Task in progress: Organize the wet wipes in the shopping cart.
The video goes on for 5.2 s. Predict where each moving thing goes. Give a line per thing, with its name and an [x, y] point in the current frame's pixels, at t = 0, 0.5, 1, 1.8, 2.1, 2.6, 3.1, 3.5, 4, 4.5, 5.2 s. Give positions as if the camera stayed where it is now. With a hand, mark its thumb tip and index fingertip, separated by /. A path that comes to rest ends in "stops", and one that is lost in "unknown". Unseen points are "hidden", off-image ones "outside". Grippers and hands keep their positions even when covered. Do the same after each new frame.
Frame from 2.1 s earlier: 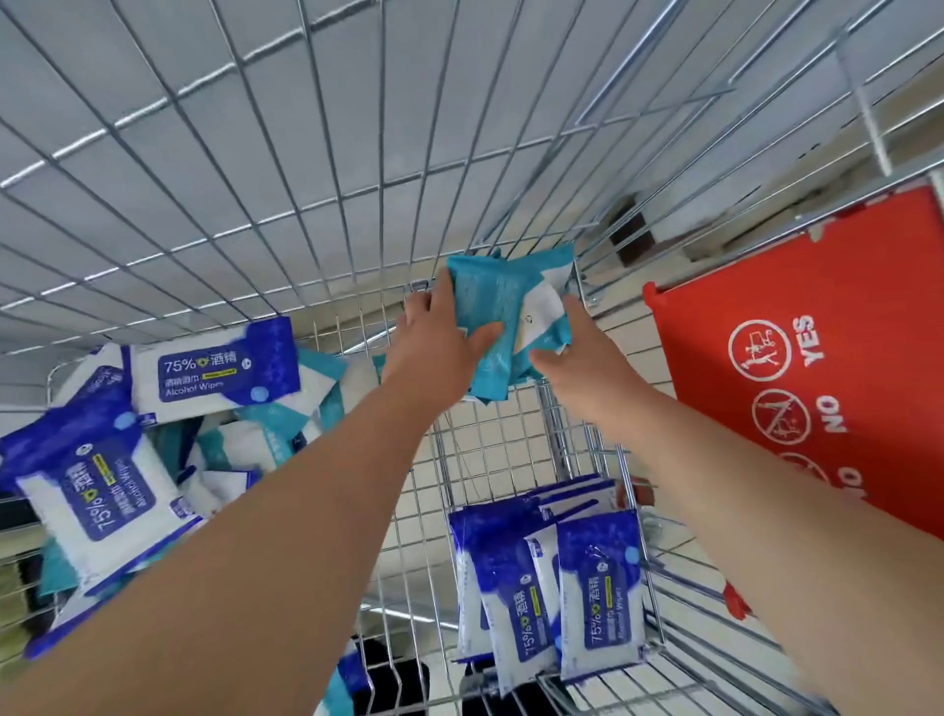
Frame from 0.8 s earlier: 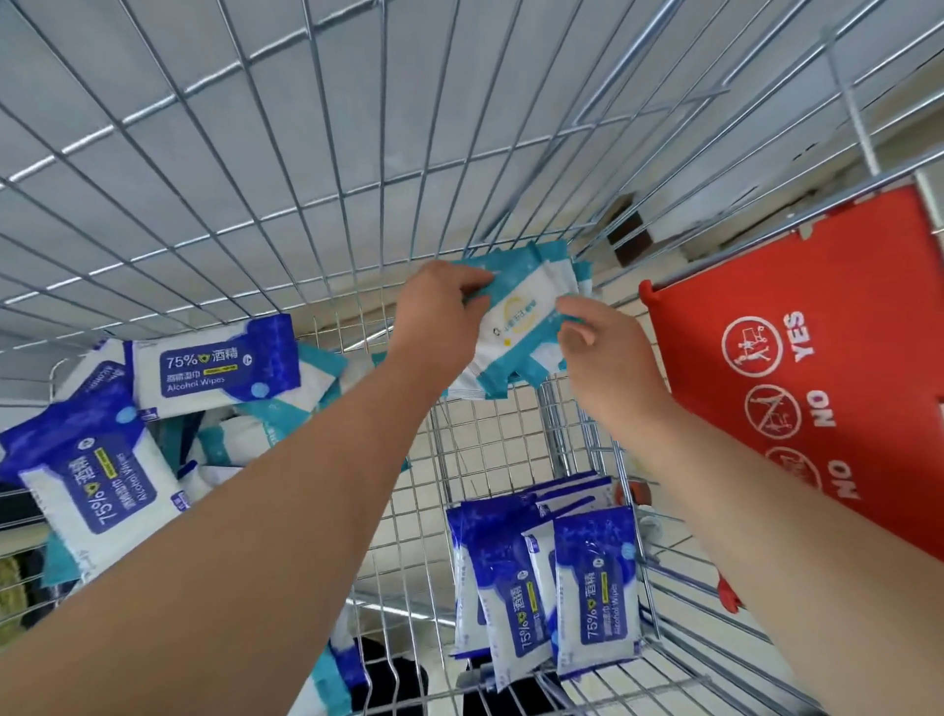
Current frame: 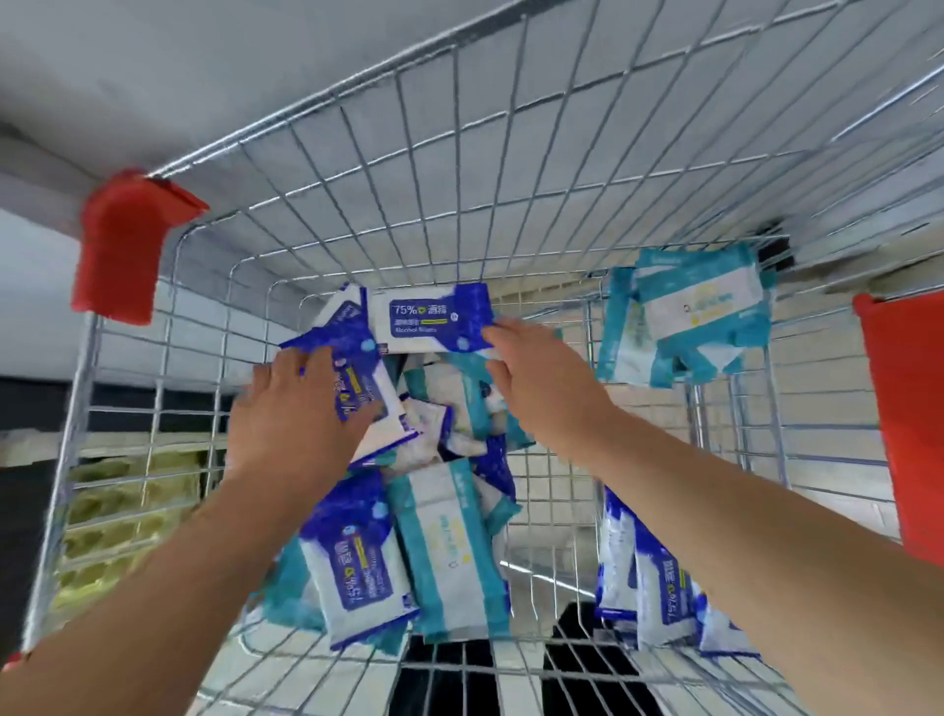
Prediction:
blue alcohol wipes pack: [354, 387] [318, 360] [311, 340] [289, 515] [312, 530] [682, 541] [695, 585] [685, 585] [652, 591] stops
blue alcohol wipes pack: [431, 317] [416, 322] [420, 340] [388, 527] [411, 525] [770, 550] [763, 597] [766, 591] [753, 613] stops
blue alcohol wipes pack: [356, 561] [356, 561] [356, 561] [329, 617] [372, 643] hidden hidden hidden hidden hidden hidden
teal wet wipes pack: hidden [356, 390] [356, 390] [356, 390] [356, 390] [356, 390] [356, 390] [356, 390] [356, 390] [350, 339] [354, 517]
teal wet wipes pack: hidden hidden hidden [468, 335] [468, 335] [468, 335] [468, 335] [468, 335] [468, 335] [443, 330] [512, 381]
teal wet wipes pack: hidden [531, 398] [531, 398] [531, 398] [531, 398] [531, 398] [531, 398] [531, 398] [531, 398] [531, 398] [547, 367]
left hand: [377, 407]/[322, 365] [337, 382]/[288, 352] [321, 354]/[297, 341] [308, 538]/[278, 504] [334, 550]/[305, 501] [685, 574]/[659, 483] [686, 573]/[657, 544] [672, 549]/[632, 520] [371, 419]/[350, 401] [342, 349]/[322, 334] [358, 517]/[330, 492]
right hand: [492, 353]/[481, 324] [436, 341]/[437, 293] [435, 354]/[440, 329] [382, 550]/[368, 531] [400, 549]/[379, 519] [761, 586]/[741, 507] [790, 575]/[779, 563] [796, 567]/[792, 484] [522, 397]/[522, 379] [459, 329]/[470, 311] [514, 389]/[553, 369]

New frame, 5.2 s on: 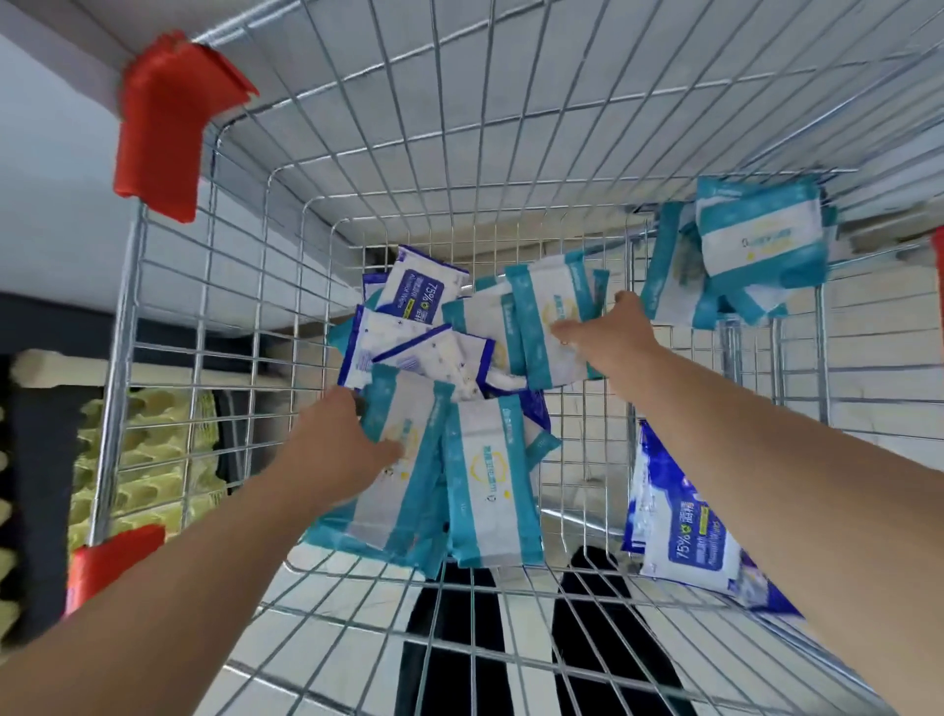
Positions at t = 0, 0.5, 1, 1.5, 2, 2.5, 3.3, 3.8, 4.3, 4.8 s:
teal wet wipes pack: [398, 443] [428, 446] [438, 446] [467, 480] [611, 351] [727, 216] [733, 211] [805, 196] [813, 208] [797, 196]
teal wet wipes pack: [555, 317] [551, 317] [543, 315] [551, 485] [727, 338] [828, 216] [827, 219] hidden hidden hidden
teal wet wipes pack: [593, 303] [593, 294] [589, 289] [601, 457] [804, 311] hidden hidden hidden hidden hidden
teal wet wipes pack: [391, 509] [509, 488] [518, 492] hidden hidden hidden [808, 267] hidden hidden hidden
left hand: [403, 443]/[372, 418] [435, 439]/[426, 414] [444, 447]/[444, 420] [477, 482]/[465, 454] [619, 346]/[610, 314] [730, 225]/[685, 218] [695, 232]/[676, 215] [773, 210]/[753, 160] [780, 188]/[733, 138] [771, 215]/[708, 215]
right hand: [557, 325]/[596, 307] [545, 321]/[591, 317] [538, 324]/[571, 314] [537, 503]/[537, 483] [714, 356]/[705, 334] [802, 248]/[806, 241] [825, 260]/[803, 300] [846, 239]/[816, 249] [828, 238]/[814, 248] [822, 256]/[808, 263]

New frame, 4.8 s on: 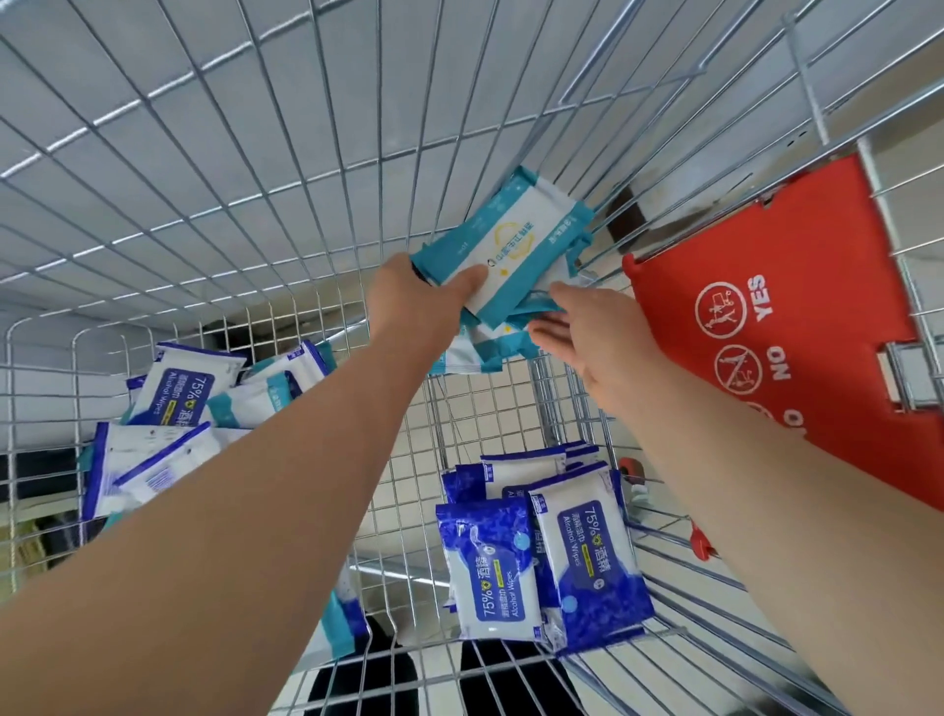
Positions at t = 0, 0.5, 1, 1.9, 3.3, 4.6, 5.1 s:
teal wet wipes pack: [327, 632] [327, 632] [277, 604] [314, 513] [389, 363] [571, 199] [571, 199]
teal wet wipes pack: [200, 653] [200, 653] [166, 645] [143, 563] [244, 369] [466, 231] [466, 231]
white and blue wipes pack: [170, 462] [170, 462] [170, 462] [170, 462] [170, 462] [170, 462] [226, 503]
left hand: [486, 267]/[445, 271] [381, 317]/[364, 311] [169, 618]/[185, 562] [124, 578]/[125, 551] [317, 417]/[264, 355] [223, 477]/[206, 430] [241, 510]/[186, 438]
right hand: [545, 297]/[536, 303] [463, 388]/[468, 391] [281, 584]/[310, 517] [331, 495]/[330, 480] [403, 337]/[399, 328] [363, 461]/[371, 423] [328, 571]/[341, 549]

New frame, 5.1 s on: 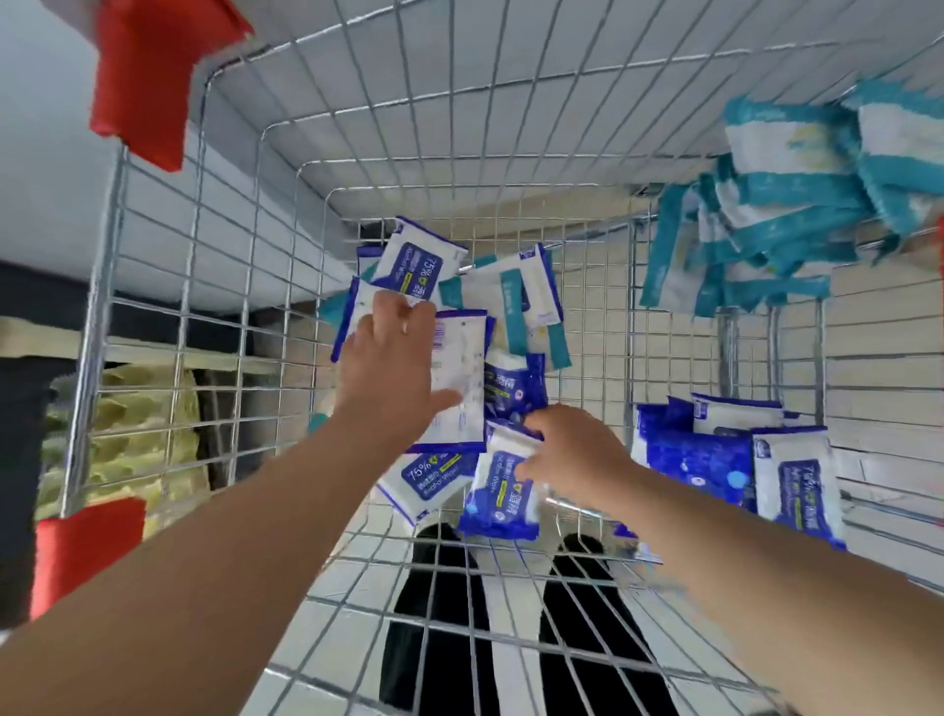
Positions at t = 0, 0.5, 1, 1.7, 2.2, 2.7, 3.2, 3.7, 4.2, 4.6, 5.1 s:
white and blue wipes pack: [447, 379] [407, 359] [420, 390] [506, 435] [516, 419] [711, 498] [718, 513] [722, 521] [708, 527] stops
blue alcohol wipes pack: [504, 481] [508, 396] [561, 383] [601, 428] [617, 405] [848, 547] [846, 557] [860, 556] [867, 547] stops
left hand: [464, 388]/[426, 310] [420, 368]/[363, 292] [428, 392]/[400, 319] [516, 430]/[480, 373] [535, 425]/[486, 376] [719, 508]/[701, 429] [742, 543]/[670, 438] [731, 522]/[700, 492] [653, 460]/[619, 419] [403, 442]/[398, 368] [403, 443]/[382, 366]
right hand: [521, 465]/[534, 449] [520, 389]/[532, 371] [578, 370]/[596, 352] [611, 427]/[613, 427] [624, 405]/[612, 388] [845, 517]/[814, 464] [823, 525]/[805, 459] [848, 495]/[829, 473] [728, 407]/[704, 369] [505, 470]/[499, 434] [463, 440]/[463, 389]

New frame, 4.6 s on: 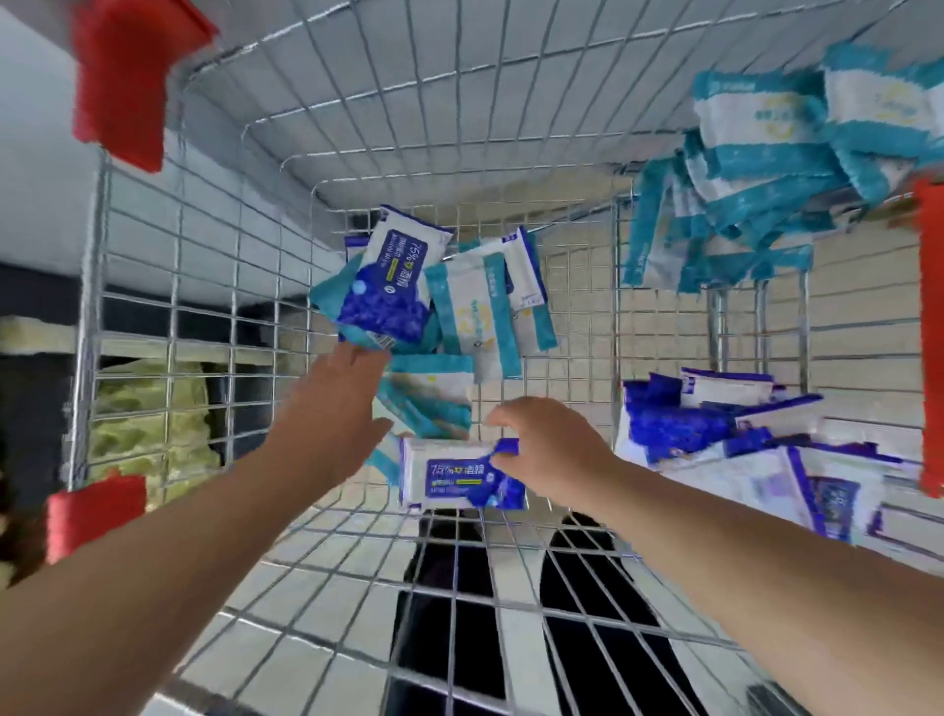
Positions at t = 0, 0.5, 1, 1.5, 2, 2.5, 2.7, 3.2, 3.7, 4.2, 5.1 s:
bunch of teal wet wipes packs: [428, 396] [418, 393] [399, 356] [432, 285] [858, 87] [833, 103] [823, 105] [798, 104] stops
teal wet wipes pack: [474, 314] [474, 314] [479, 318] [521, 309] outside outside outside outside outside hidden hidden
blue alcohol wipes pack: [394, 276] [394, 276] [394, 276] [394, 276] [394, 276] [394, 276] [394, 276] [394, 276] [394, 276] [408, 249] [389, 345]
blue alcohol wipes pack: [519, 269] [519, 269] [519, 269] [519, 269] [519, 269] [519, 269] [519, 269] [519, 269] [519, 269] [471, 281] [470, 332]
teal wipes pack with barcode: [336, 295] [336, 295] [336, 295] [336, 295] [336, 295] [336, 295] [336, 295] [336, 295] [336, 295] [402, 338] [374, 375]
left hand: [393, 423]/[387, 353] [394, 424]/[372, 352] [377, 354]/[361, 343] [402, 285]/[386, 264] [854, 52]/[812, 63] [795, 138]/[787, 123] [781, 129]/[752, 112] [747, 157]/[719, 144] [543, 247]/[526, 219] [419, 280]/[374, 234] [372, 355]/[359, 350]
right hand: [491, 447]/[486, 413] [451, 420]/[451, 372] [495, 328]/[504, 307] [519, 304]/[512, 303] outside [926, 143]/[924, 141] [906, 143]/[890, 160] [883, 153]/[875, 164] [647, 282]/[638, 268] [486, 294]/[482, 239] [460, 348]/[464, 335]

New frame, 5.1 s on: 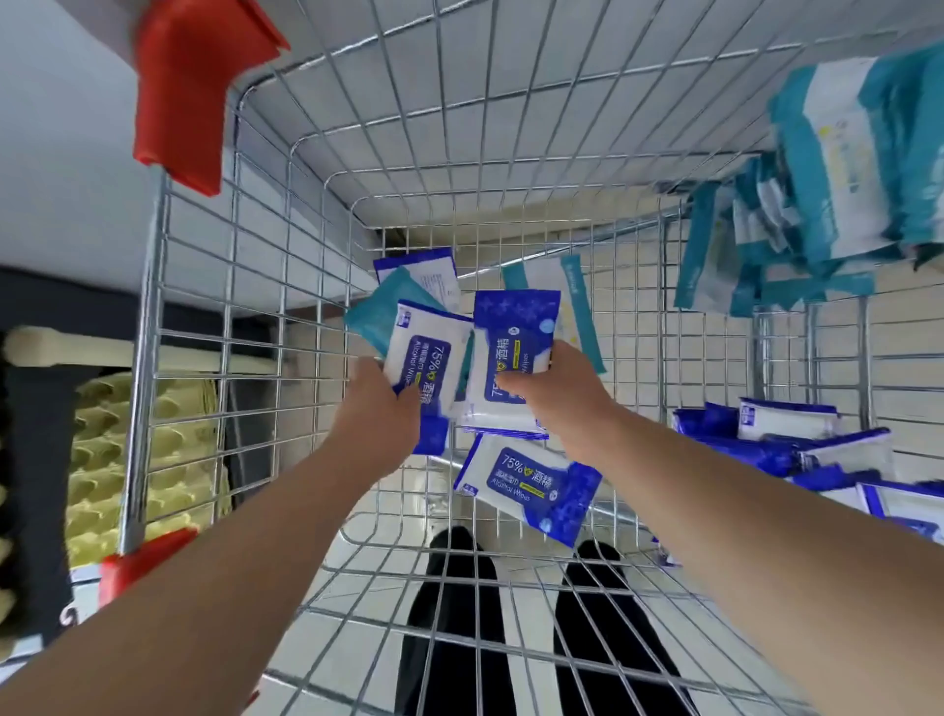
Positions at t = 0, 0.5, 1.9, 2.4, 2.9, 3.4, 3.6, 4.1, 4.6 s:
blue alcohol wipes pack: [425, 372] [456, 441] [455, 407] [467, 354] [439, 306] [454, 309] [470, 294] [502, 304] [733, 533]
blue alcohol wipes pack: [510, 362] [582, 461] [568, 382] [573, 380] [556, 352] [603, 301] [624, 296] [657, 307] outside
blue alcohol wipes pack: [527, 486] [527, 486] [515, 361] [518, 360] [503, 334] [556, 282] [573, 274] [566, 282] outside
white and blue wipes pack: [420, 276] [420, 276] [420, 276] [420, 276] [397, 260] [404, 251] [450, 243] [495, 251] hidden
blue alcohol wipes pack: [499, 374] [499, 374] [499, 374] [482, 404] [478, 376] [521, 351] [542, 339] [592, 384] hidden
left hand: [409, 383]/[394, 377] [434, 442]/[427, 431] [435, 402]/[433, 403] [444, 331]/[429, 328] [418, 287]/[410, 300] [443, 284]/[418, 288] [446, 280]/[425, 268] [510, 271]/[477, 249] [772, 510]/[719, 443]
right hand: [502, 380]/[505, 365] [574, 474]/[586, 474] [536, 392]/[543, 371] [541, 388]/[554, 372] [522, 361]/[530, 340] [568, 314]/[575, 294] [585, 312]/[595, 287] [604, 330]/[607, 299] outside/[931, 492]

